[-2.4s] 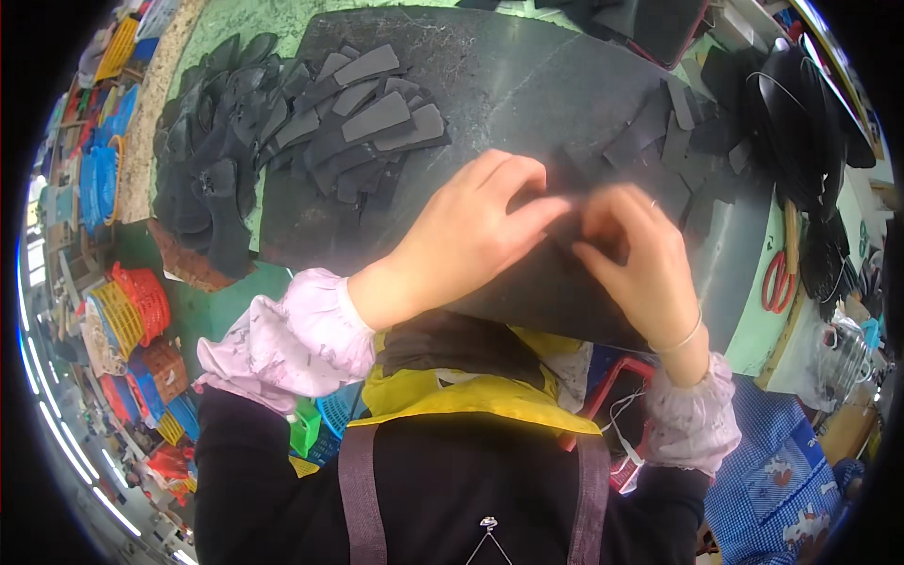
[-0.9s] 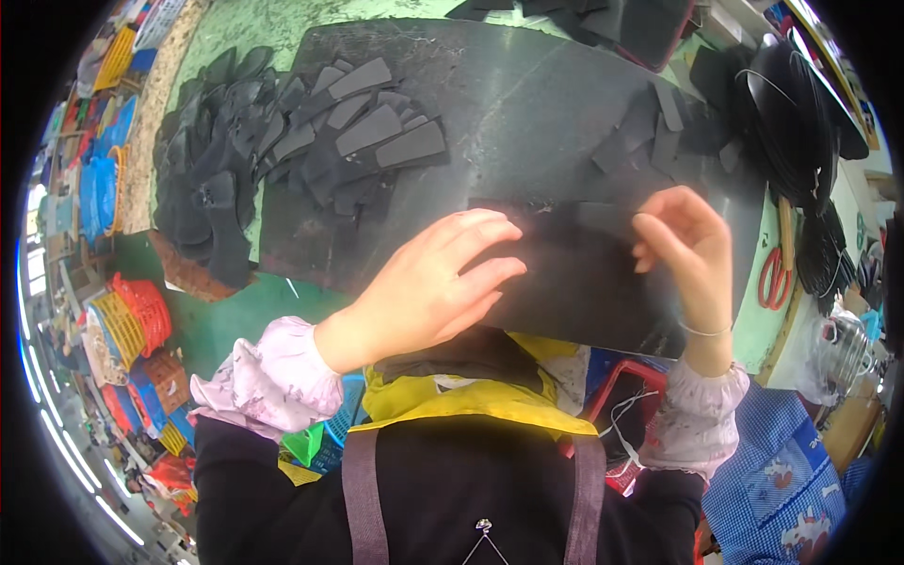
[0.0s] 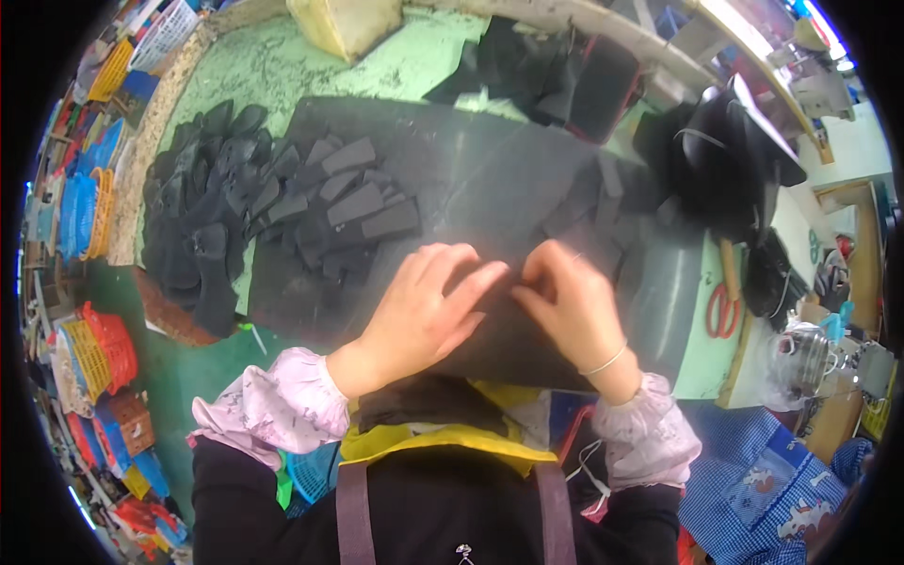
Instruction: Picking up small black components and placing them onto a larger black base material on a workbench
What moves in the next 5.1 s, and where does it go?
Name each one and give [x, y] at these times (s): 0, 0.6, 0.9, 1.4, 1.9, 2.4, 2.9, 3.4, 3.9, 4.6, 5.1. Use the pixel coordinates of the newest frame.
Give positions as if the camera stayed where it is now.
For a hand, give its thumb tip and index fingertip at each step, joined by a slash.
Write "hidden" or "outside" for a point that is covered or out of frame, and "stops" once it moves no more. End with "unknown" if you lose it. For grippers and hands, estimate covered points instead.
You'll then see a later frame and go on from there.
bunch of black fabric pieces: [508, 68] [508, 68] [527, 62] [514, 56] [478, 168] stops
tapered black base piece: [497, 285] [401, 230] stops
left hand: [471, 318]/[491, 289] [472, 90]/[462, 59] [513, 72]/[488, 35] [503, 71]/[487, 36] [383, 150]/[412, 122] [359, 249]/[386, 243] [478, 213]/[495, 196] [470, 133]/[475, 145] [403, 117]/[429, 123] [291, 103]/[305, 78] [426, 274]/[442, 256]
right hand: [519, 296]/[533, 273] [555, 116]/[575, 85] [535, 90]/[568, 37] [532, 76]/[543, 31] [546, 238]/[551, 214] [641, 191]/[639, 191] [612, 198]/[607, 201] [526, 185]/[533, 185] [490, 195]/[506, 188] [479, 181]/[488, 167] [569, 252]/[583, 245]

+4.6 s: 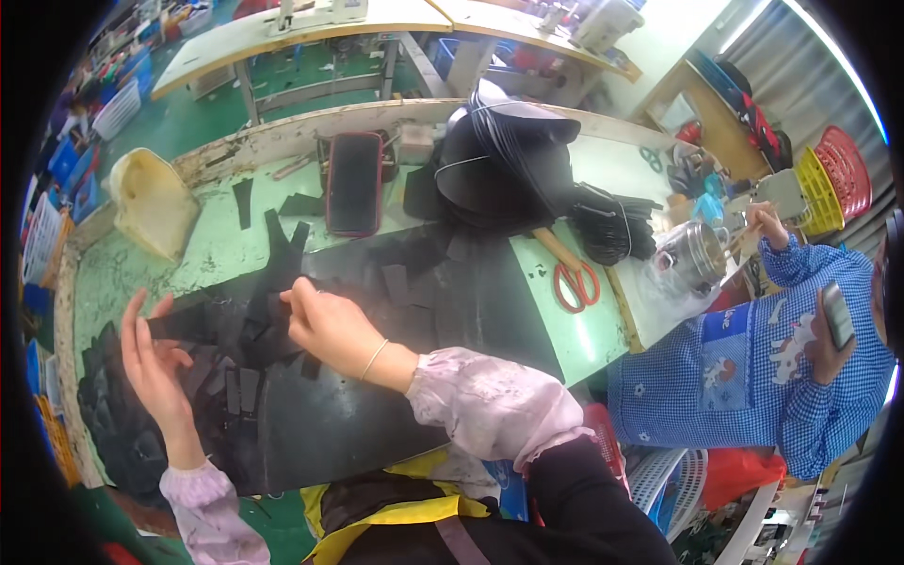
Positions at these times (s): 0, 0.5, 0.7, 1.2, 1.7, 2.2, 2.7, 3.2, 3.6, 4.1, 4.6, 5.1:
tapered black base piece: hidden [309, 401] [309, 401] [322, 411] [319, 419] [318, 421] [328, 411] [214, 342] [215, 345] stops
small black strip: hidden hidden hidden [393, 351] [368, 391] [349, 407] [353, 397] hidden hidden hidden hidden hidden
tapered black base piece: hidden hidden hidden hidden hidden hidden hidden hidden hidden [333, 326] [305, 386] [342, 392]
left hand: [144, 320]/[147, 293] [294, 406]/[292, 389] [328, 457]/[335, 435] [341, 454]/[347, 423] [334, 448]/[325, 430] [331, 455]/[327, 440] [329, 450]/[328, 433] [217, 361]/[201, 340] [268, 352]/[261, 323] [313, 342]/[309, 326] [286, 380]/[287, 379] [337, 421]/[333, 394]
right hand: [295, 316]/[296, 300] [383, 334]/[391, 322] [394, 342]/[397, 331] [385, 360]/[386, 350] [378, 397]/[382, 385] [353, 403]/[353, 398] [361, 409]/[366, 383] [409, 281]/[396, 261] [412, 277]/[410, 264] [444, 253]/[448, 251] [350, 296]/[354, 292] [397, 337]/[395, 330]

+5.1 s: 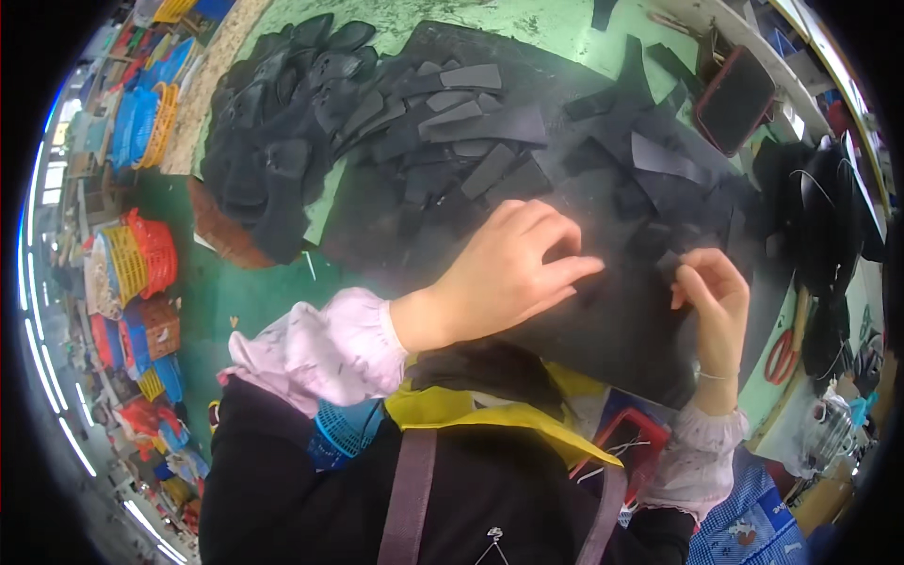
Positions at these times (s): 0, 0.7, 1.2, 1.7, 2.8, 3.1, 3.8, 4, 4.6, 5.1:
tapered black base piece: [593, 275] [560, 280] [485, 174] [472, 162] [472, 162] hidden hidden hidden hidden hidden
small black strip: [668, 264] [579, 285] hidden hidden hidden hidden hidden hidden hidden hidden
left hand: [554, 293]/[583, 269] [511, 318]/[544, 298] [479, 192]/[478, 164] [645, 172]/[652, 147] [657, 174]/[648, 163] [651, 165]/[645, 157] [671, 189]/[672, 161] [668, 178]/[668, 156] [655, 142]/[641, 128] [649, 135]/[635, 123]
right hand: [673, 270]/[676, 262] [581, 279]/[597, 274] [698, 247]/[705, 252] [714, 228]/[735, 221] [655, 258]/[667, 211] [651, 261]/[663, 210] [658, 255]/[669, 207] [645, 260]/[657, 210] [640, 250]/[650, 230] [690, 197]/[700, 186]

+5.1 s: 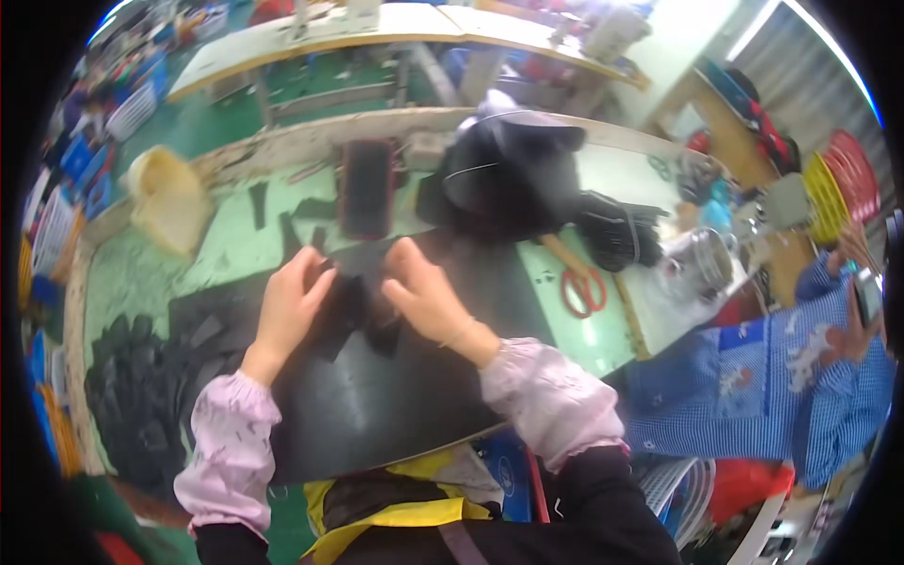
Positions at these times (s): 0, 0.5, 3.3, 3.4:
long black fabric piece: [343, 290] [342, 272] [403, 389] [399, 404]
left hand: [333, 269]/[323, 267] [338, 267]/[325, 269] [374, 409]/[379, 382] [371, 421]/[375, 394]
right hand: [388, 282]/[391, 267] [350, 286]/[362, 270] [419, 392]/[415, 398] [418, 403]/[414, 409]

